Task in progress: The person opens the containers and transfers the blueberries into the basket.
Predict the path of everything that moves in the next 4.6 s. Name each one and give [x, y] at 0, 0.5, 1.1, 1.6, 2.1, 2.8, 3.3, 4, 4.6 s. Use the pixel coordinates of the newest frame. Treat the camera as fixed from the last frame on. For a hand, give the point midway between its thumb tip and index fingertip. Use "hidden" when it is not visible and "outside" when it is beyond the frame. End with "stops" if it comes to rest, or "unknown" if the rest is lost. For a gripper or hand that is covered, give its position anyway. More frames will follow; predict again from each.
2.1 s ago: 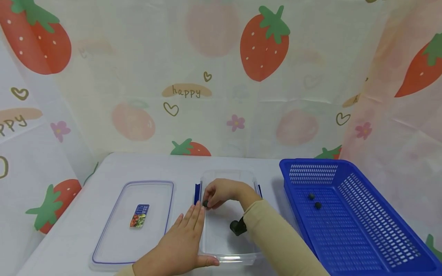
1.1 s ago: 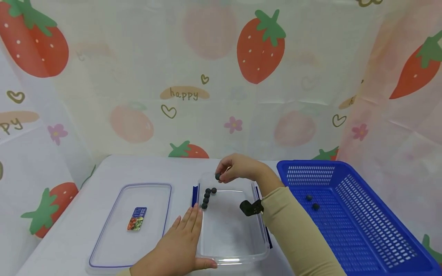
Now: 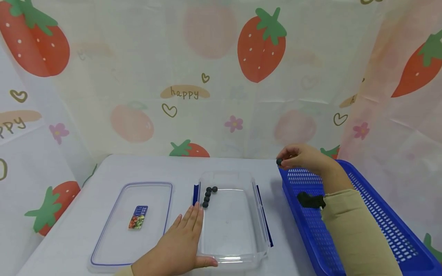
dark blueberry: [279, 162] [304, 164] [324, 178] [331, 185] [314, 188] stops
right hand: [273, 161] [295, 163] [316, 176] [321, 183] [325, 183] [321, 173] [302, 159] [265, 156] [231, 164]

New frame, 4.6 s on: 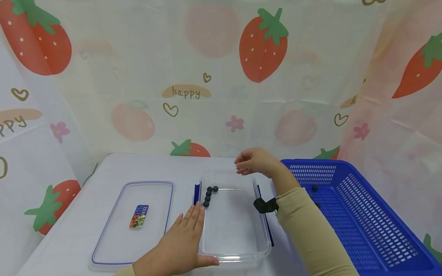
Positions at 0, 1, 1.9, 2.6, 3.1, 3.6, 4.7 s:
dark blueberry: [207, 204] [207, 204] [207, 204] [203, 203] [204, 195] [215, 174] [270, 156]
right hand: [232, 164] [206, 191] [207, 202] [204, 198] [204, 192] [213, 173] [264, 156]

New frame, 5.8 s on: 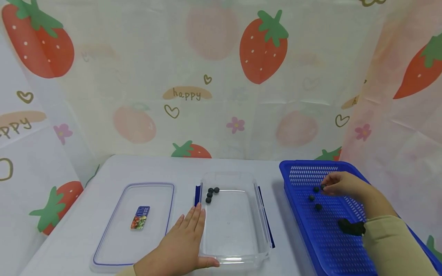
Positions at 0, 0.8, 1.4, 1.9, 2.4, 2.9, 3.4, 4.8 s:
dark blueberry: [323, 186] [338, 195] [332, 206] stops
right hand: [312, 185] [327, 192] [331, 191] [329, 184] [310, 167] [274, 160] [237, 166] [210, 189]

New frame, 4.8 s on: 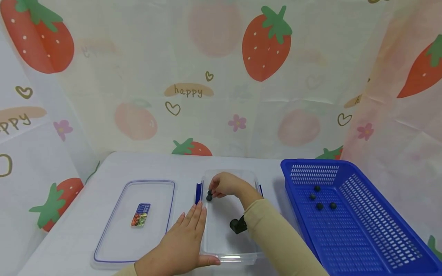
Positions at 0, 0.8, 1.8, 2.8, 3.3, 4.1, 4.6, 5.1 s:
dark blueberry: [209, 198] [208, 199] [209, 187] [241, 155] [281, 151] [328, 164] [337, 180] [324, 188]
right hand: [211, 187] [209, 195] [207, 184] [238, 155] [274, 150] [318, 163] [327, 177] [330, 182]

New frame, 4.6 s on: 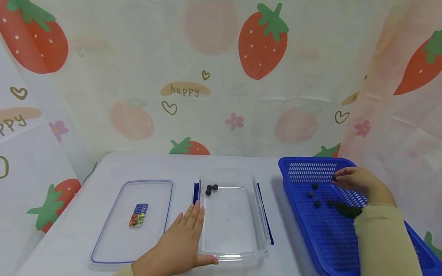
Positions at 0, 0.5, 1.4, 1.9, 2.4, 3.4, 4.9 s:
dark blueberry: [334, 178] [321, 186] stops
right hand: [324, 175] [327, 180] [328, 174] [319, 160] [295, 151] [232, 157] [209, 188]

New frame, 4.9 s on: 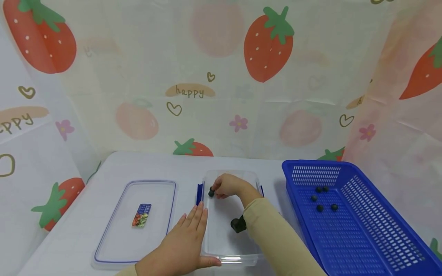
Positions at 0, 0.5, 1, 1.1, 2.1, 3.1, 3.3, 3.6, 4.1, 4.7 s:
dark blueberry: [211, 194] [210, 197] [208, 194] [208, 194] [222, 171] [301, 154] [319, 158] [329, 168] [340, 181] [347, 189]
right hand: [212, 189] [211, 193] [207, 191] [207, 191] [219, 170] [292, 154] [308, 157] [318, 167] [328, 179] [337, 187]

